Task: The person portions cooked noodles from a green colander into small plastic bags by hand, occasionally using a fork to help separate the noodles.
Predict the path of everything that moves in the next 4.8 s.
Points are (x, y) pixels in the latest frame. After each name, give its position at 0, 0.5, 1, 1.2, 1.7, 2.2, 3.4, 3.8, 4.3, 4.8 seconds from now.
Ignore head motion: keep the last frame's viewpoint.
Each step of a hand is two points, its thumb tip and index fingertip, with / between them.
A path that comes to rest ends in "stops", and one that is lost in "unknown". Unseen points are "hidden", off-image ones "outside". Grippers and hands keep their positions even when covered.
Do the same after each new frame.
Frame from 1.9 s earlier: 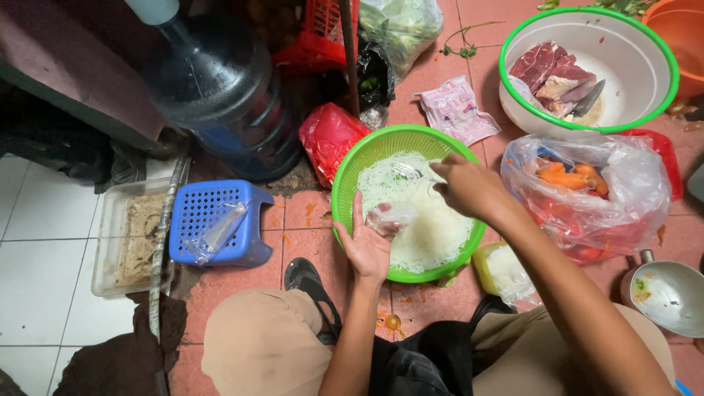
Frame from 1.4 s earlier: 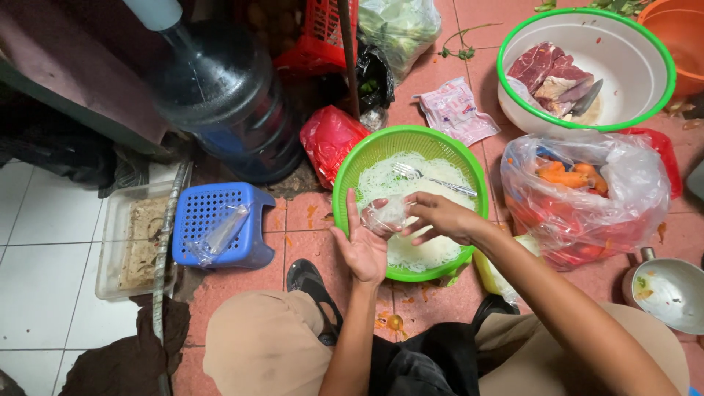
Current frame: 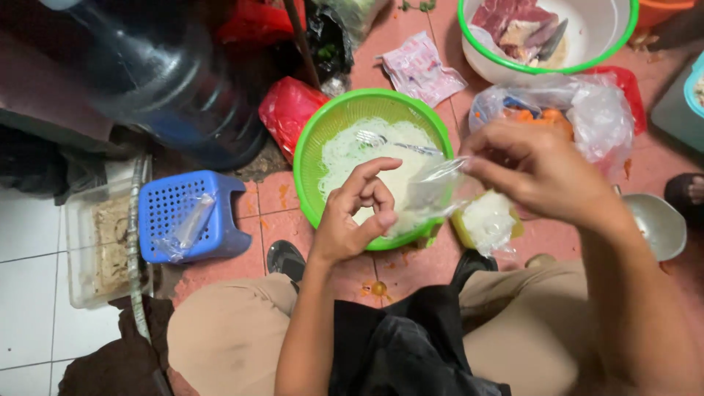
small clear plastic bag: (431, 189) (606, 192) (540, 218) (517, 220) (471, 240) stops
small clear plastic bag: hidden hidden hidden hidden hidden (482, 191) (404, 184) (388, 177) (382, 224) (370, 178)
left hand: (387, 208)/(390, 166) (440, 226)/(447, 206) (435, 219)/(444, 203) (428, 213)/(436, 198) (407, 204)/(416, 189) (390, 186)/(397, 173) (375, 180)/(387, 186) (364, 177)/(370, 191) (380, 181)/(375, 198) (345, 169)/(346, 156)
right hand: (467, 170)/(467, 165) (566, 202)/(556, 200) (517, 199)/(516, 196) (512, 208)/(519, 198) (461, 203)/(460, 201) (498, 172)/(495, 174) (427, 171)/(408, 139) (409, 169)/(401, 153) (379, 207)/(397, 201) (390, 168)/(388, 152)

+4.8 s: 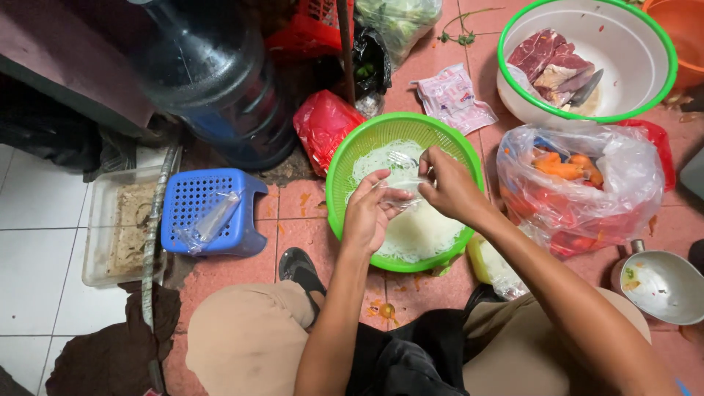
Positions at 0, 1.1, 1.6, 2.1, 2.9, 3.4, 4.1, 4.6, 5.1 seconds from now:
small clear plastic bag: (401, 195) (411, 206) (384, 185) (375, 186) (376, 184) (376, 185) (395, 187) (402, 188) (385, 179)
handful of white noodles: hidden hidden hidden (440, 204) (442, 168) (454, 157) (447, 109) (408, 181) (386, 181)
left hand: (378, 183)/(380, 170) (395, 189)/(391, 156) (361, 180)/(354, 153) (352, 180)/(347, 155) (343, 176)/(347, 154) (344, 178)/(353, 156) (339, 195)/(362, 160) (335, 194)/(362, 159) (319, 189)/(348, 156)
right hand: (423, 187)/(423, 171) (389, 230)/(412, 213) (443, 209)/(441, 208) (445, 204)/(449, 201) (460, 162)/(445, 142) (475, 150)/(469, 134) (480, 94)/(463, 76) (420, 161)/(416, 154) (432, 184)/(416, 154)

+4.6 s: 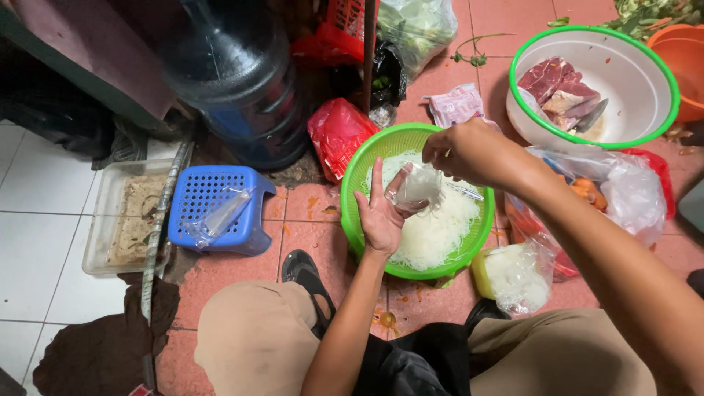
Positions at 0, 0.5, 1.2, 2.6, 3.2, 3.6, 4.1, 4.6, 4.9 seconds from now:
small clear plastic bag: (416, 189) (410, 175) (421, 184) (419, 177) (426, 168) (453, 176) (418, 182) (417, 174) (423, 177)
handful of white noodles: (424, 181) (399, 182) hidden hidden hidden hidden hidden hidden hidden
left hand: (351, 191)/(378, 160) (335, 185)/(364, 156) (348, 185)/(376, 164) (336, 183)/(368, 158) (330, 184)/(357, 161) (353, 187)/(386, 167) (343, 187)/(376, 164) (372, 184)/(375, 170) (387, 189)/(378, 175)
right hand: (437, 163)/(433, 156) (445, 188)/(430, 158) (415, 194)/(407, 189) (421, 207)/(420, 179) (441, 159)/(437, 152) (443, 154)/(438, 145) (455, 155)/(447, 140) (410, 175)/(407, 185) (417, 180)/(425, 181)

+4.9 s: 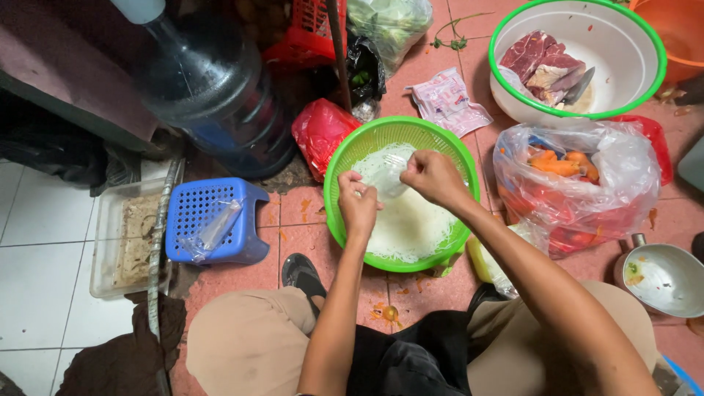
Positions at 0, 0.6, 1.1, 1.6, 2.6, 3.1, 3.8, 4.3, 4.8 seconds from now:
small clear plastic bag: (385, 179) (472, 152) (688, 150) outside (550, 235) (534, 233) (505, 246) stops
small clear plastic bag: hidden hidden hidden hidden hidden hidden hidden (501, 215) (447, 214)
left hand: (373, 188)/(362, 175) (416, 179)/(384, 130) (503, 218)/(505, 197) (508, 231)/(514, 220) (478, 259)/(483, 247) (469, 268)/(475, 257) (471, 264)/(477, 254) (465, 242)/(465, 230) (414, 209)/(419, 204)
right hand: (401, 175)/(409, 176) (460, 137)/(460, 131) (595, 144)/(590, 159) (559, 210)/(553, 221) (524, 235)/(517, 241) (475, 227)/(474, 226) (481, 228)/(480, 232) (518, 200)/(512, 203) (470, 216)/(466, 195)

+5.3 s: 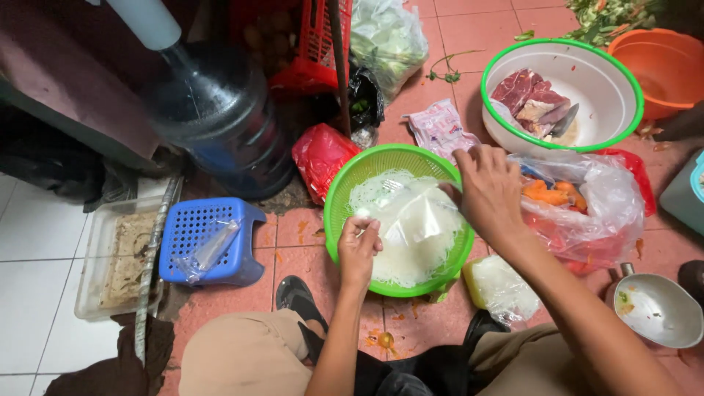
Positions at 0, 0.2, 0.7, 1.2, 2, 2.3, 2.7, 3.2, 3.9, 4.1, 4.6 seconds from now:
small clear plastic bag: (416, 215) (378, 236) (386, 203) (391, 234) (401, 225) (359, 212) (356, 216) (357, 217) (361, 219) (371, 220) (384, 225)
handful of white noodles: hidden hidden hidden hidden hidden hidden hidden (392, 231) (417, 183) (420, 178) (413, 185)
left hand: (375, 221)/(377, 226) (386, 224)/(380, 235) (371, 213)/(363, 201) (358, 214)/(352, 189) (385, 216)/(386, 192) (335, 208)/(330, 188) (334, 210)/(329, 191) (332, 210)/(331, 191) (332, 215)/(342, 196) (338, 217)/(351, 197) (340, 221)/(362, 197)
right hand: (438, 198)/(446, 174) (382, 246)/(399, 223) (407, 204)/(411, 193) (416, 200)/(405, 187) (378, 265)/(406, 243) (395, 214)/(391, 199) (394, 241)/(391, 234) (401, 231)/(397, 228) (437, 186)/(426, 169) (449, 178)/(434, 156) (437, 184)/(422, 164)

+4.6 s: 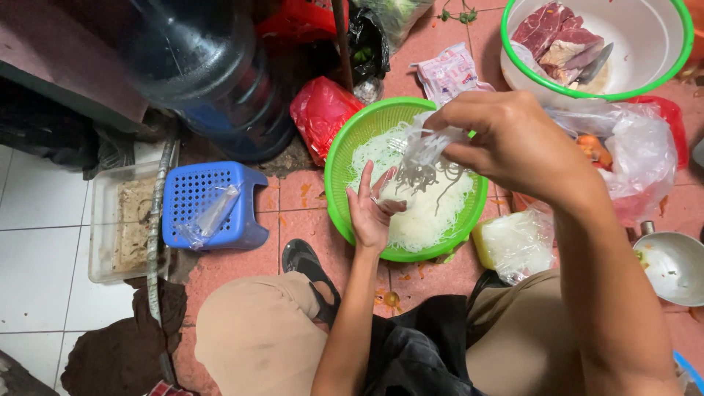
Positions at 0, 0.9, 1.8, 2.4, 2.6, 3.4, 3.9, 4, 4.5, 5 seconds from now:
small clear plastic bag: (394, 194) (390, 188) (389, 184) (393, 192) (393, 199) (376, 184) (388, 192) (391, 194) (385, 186) (391, 187)
handful of white noodles: (427, 152) (392, 190) (392, 185) hidden hidden hidden hidden hidden hidden hidden
left hand: (347, 190)/(371, 164) (343, 192)/(364, 162) (328, 192)/(354, 163) (340, 191)/(366, 163) (348, 188)/(374, 163) (314, 195)/(336, 164) (337, 193)/(356, 164) (341, 193)/(360, 164) (320, 198)/(345, 164) (320, 199)/(346, 165)
right hand: (455, 150)/(438, 128) (403, 197)/(402, 190) (418, 199)/(406, 146) (404, 193)/(407, 192) (415, 204)/(409, 203) (400, 202)/(392, 171) (403, 179)/(403, 175) (403, 176)/(403, 172) (409, 213)/(398, 156) (413, 197)/(410, 180)

